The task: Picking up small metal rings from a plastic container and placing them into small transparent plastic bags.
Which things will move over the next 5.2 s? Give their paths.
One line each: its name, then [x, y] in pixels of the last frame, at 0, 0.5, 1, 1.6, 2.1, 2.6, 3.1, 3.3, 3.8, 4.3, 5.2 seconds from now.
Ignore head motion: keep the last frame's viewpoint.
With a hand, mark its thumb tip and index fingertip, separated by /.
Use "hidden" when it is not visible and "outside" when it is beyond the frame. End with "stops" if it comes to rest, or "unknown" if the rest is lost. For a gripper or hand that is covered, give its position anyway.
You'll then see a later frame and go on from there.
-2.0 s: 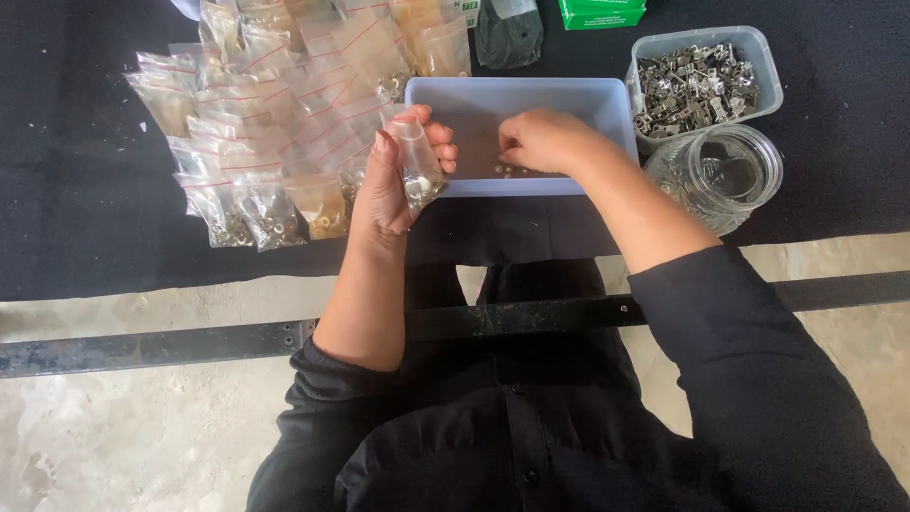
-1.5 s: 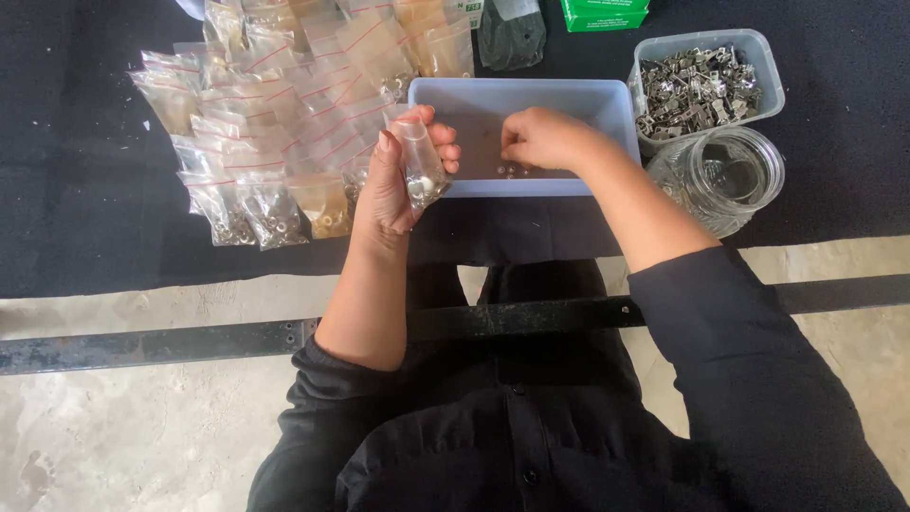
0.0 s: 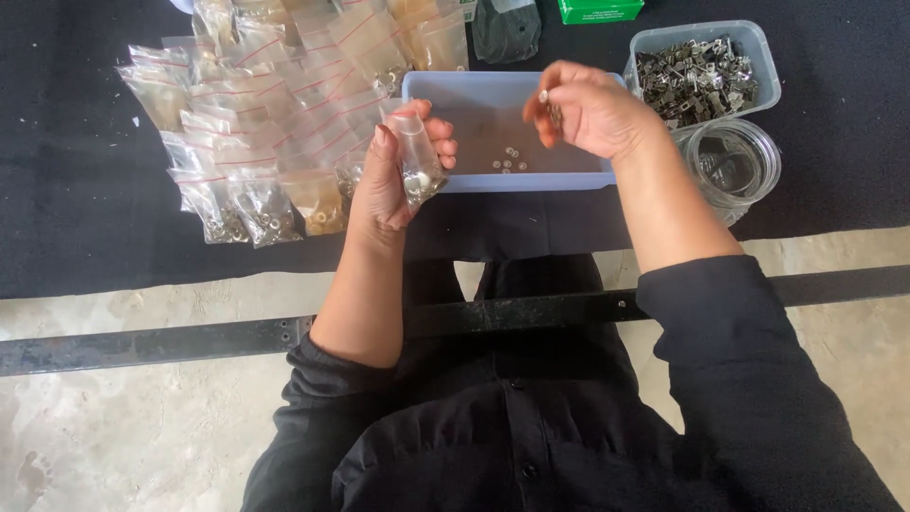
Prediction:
small clear zip bag: [415, 156] [415, 157] [414, 156] [415, 158] [415, 157] [415, 158] [380, 147] [382, 145] [379, 135] [401, 108] [475, 114]
small bunch of metal rings: [550, 111] hidden hidden [512, 152] [514, 152] [516, 151] [537, 129] [547, 118] [520, 140] [495, 160] [549, 139]
left hand: [382, 128]/[426, 108] [381, 127]/[424, 107] [383, 126]/[426, 106] [378, 133]/[428, 112] [381, 133]/[429, 111] [381, 128]/[425, 105] [332, 121]/[379, 95] [334, 121]/[380, 96] [330, 103]/[374, 76] [379, 66]/[400, 43] [489, 90]/[490, 81]
right hand: [546, 96]/[541, 92] [517, 176]/[524, 168] [509, 165]/[507, 162] [510, 146]/[517, 144] [510, 132]/[511, 134] [521, 147]/[523, 141] [523, 145]/[523, 151] [534, 95]/[538, 96] [505, 139]/[500, 135] [502, 170]/[498, 161] [548, 136]/[552, 133]

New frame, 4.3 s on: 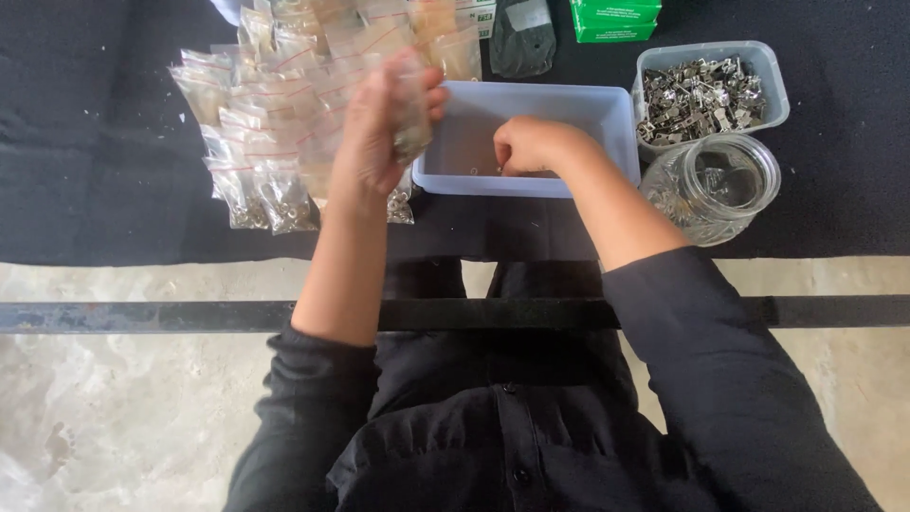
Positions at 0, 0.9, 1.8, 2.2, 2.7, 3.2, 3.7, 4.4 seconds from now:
small clear zip bag: [407, 111] [479, 122] [506, 127] stops
small bunch of metal rings: [500, 168] [553, 151] [554, 109] hidden hidden hidden hidden hidden
left hand: [386, 72]/[411, 54] [492, 100]/[495, 92] [514, 148]/[508, 109] [512, 141]/[513, 113] [510, 139]/[505, 117] [510, 138]/[507, 107] [508, 137]/[508, 109] [511, 137]/[501, 113]
right hand: [506, 177]/[504, 169] [553, 148]/[558, 145] [547, 117]/[540, 102] [524, 108]/[508, 107] [526, 109]/[504, 111] [525, 106]/[502, 108] [519, 105]/[499, 108] [498, 81]/[486, 72]

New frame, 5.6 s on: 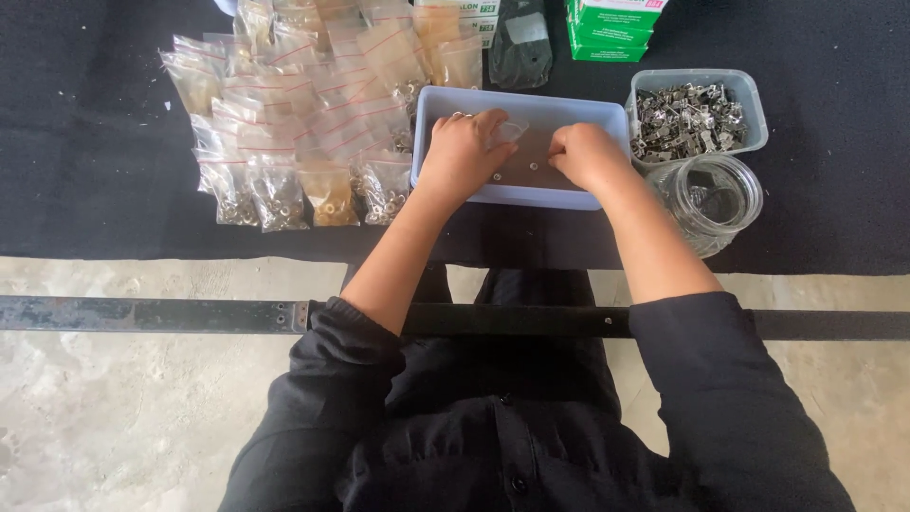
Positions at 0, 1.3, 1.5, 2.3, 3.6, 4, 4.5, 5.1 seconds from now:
small clear zip bag: [506, 134] [509, 134] [507, 133] [508, 135] [530, 140] [539, 169] [552, 167] [551, 203]
left hand: [510, 150]/[503, 119] [512, 147]/[504, 116] [510, 148]/[504, 116] [514, 151]/[506, 117] [540, 123]/[532, 73] [562, 138]/[561, 133] [565, 151]/[572, 154] [562, 195]/[559, 211]
right hand: [552, 160]/[550, 153] [538, 164]/[533, 148] [541, 162]/[535, 154] [537, 117]/[532, 115] [543, 177]/[543, 150] [540, 200]/[545, 181] [550, 193]/[552, 193] [546, 199]/[548, 204]

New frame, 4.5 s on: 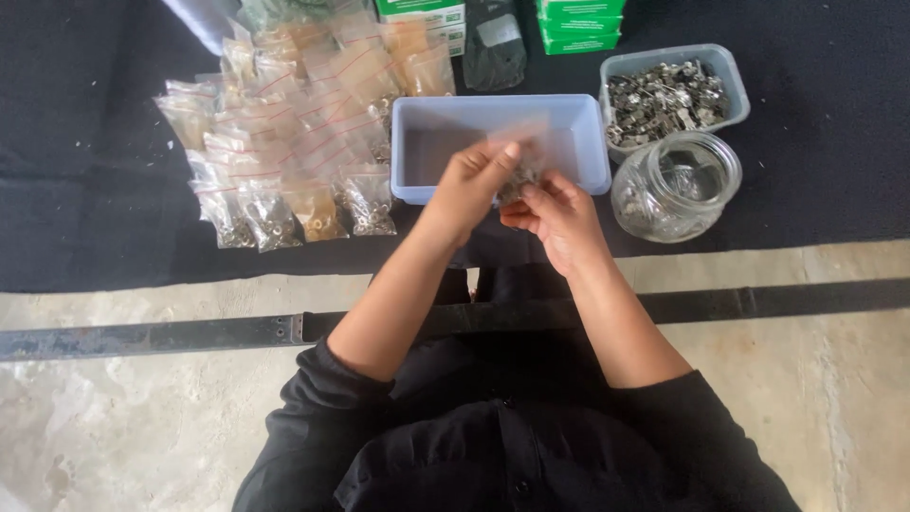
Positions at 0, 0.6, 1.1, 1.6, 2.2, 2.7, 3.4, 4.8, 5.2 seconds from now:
small clear zip bag: [518, 162] [522, 197] [500, 80] [417, 80] [402, 89] [479, 110] [483, 133] [458, 141] [468, 142]
handful of silver metal rings: hidden hidden hidden hidden hidden [484, 128] [475, 153] hidden hidden
left hand: [525, 146]/[535, 148] [530, 188]/[531, 205] [439, 247]/[423, 201] [457, 276]/[449, 230] [461, 272]/[454, 225] [440, 215]/[422, 165] [479, 147]/[473, 145] [465, 137]/[456, 136] [464, 138]/[458, 143]
right hand: [520, 188]/[523, 188] [516, 194]/[521, 199] [511, 85]/[508, 81] [433, 80]/[428, 78] [421, 82]/[421, 82] [483, 94]/[481, 94] [509, 113]/[519, 82] [475, 137]/[475, 131] [732, 108]/[759, 80]

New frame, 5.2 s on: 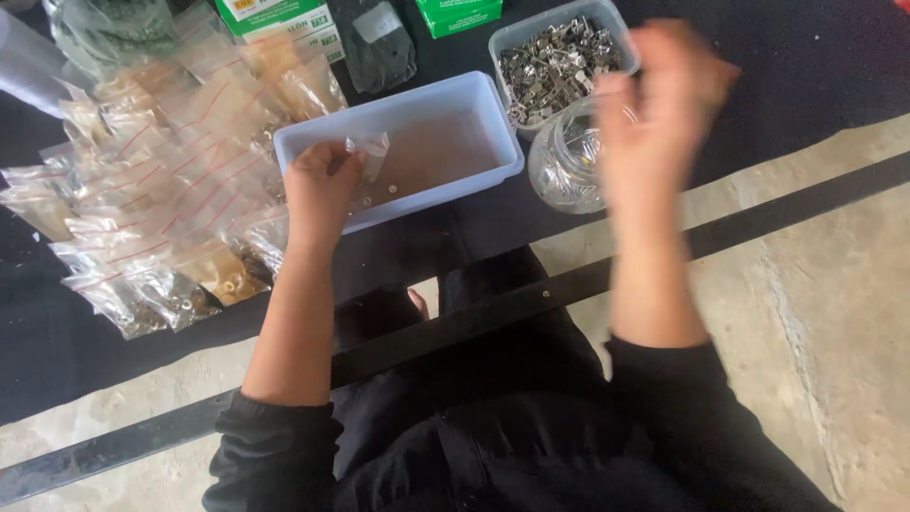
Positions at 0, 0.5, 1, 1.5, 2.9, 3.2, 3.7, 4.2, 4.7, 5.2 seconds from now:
small clear zip bag: [365, 159] [364, 158] [364, 158] [369, 154] [356, 123] [362, 134] [366, 145] [394, 138] [376, 141] [342, 131]
clear round jar: [580, 156] [573, 178] [570, 183] [577, 155] stops
handful of silver metal rings: hidden hidden hidden hidden [334, 142] [339, 144] [360, 158] [372, 158] [382, 159] [392, 159]
left hand: [360, 156]/[356, 163] [358, 154]/[354, 157] [361, 158]/[357, 156] [368, 164]/[359, 156] [344, 140]/[340, 135] [341, 135]/[343, 132] [342, 137]/[338, 128] [396, 184]/[340, 101] [402, 170]/[371, 132] [381, 150]/[359, 119]
right hand: [615, 75]/[633, 42] [617, 174]/[616, 136] [615, 181]/[608, 147] [633, 110]/[643, 75] [372, 106]/[376, 106] [387, 123]/[388, 120] [384, 138]/[377, 135] [387, 137]/[381, 142] [377, 138]/[372, 145] [378, 124]/[371, 141]

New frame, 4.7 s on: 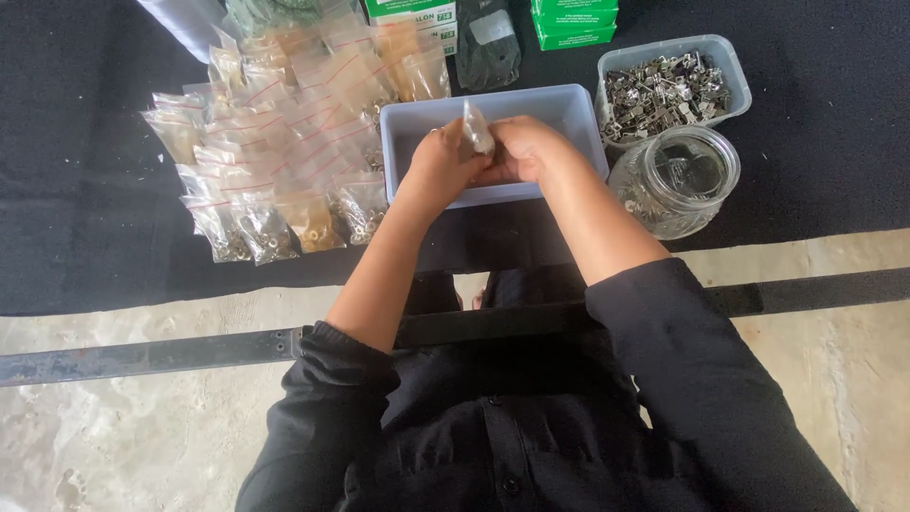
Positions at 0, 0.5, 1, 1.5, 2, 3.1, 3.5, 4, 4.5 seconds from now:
small clear zip bag: [476, 131] [454, 113] [429, 107] [427, 103] [484, 155] [450, 233] [362, 230] [432, 111] [463, 126]
handful of silver metal rings: [481, 147] [489, 149] [487, 158] [480, 166] [480, 166] [480, 166] [480, 166] [476, 167] [499, 129]
left hand: [494, 162]/[474, 122] [485, 137]/[471, 105] [447, 116]/[447, 110] [438, 103]/[440, 110] [481, 204]/[419, 160] [472, 248]/[442, 205] [368, 224]/[336, 180] [444, 117]/[419, 68] [471, 147]/[454, 93]
right hand: [476, 128]/[469, 135] [481, 116]/[469, 130] [483, 141]/[472, 140] [485, 132]/[478, 129] [518, 157]/[520, 155] [477, 208]/[469, 215] [497, 169]/[495, 135] [493, 164]/[487, 161] [504, 132]/[497, 118]

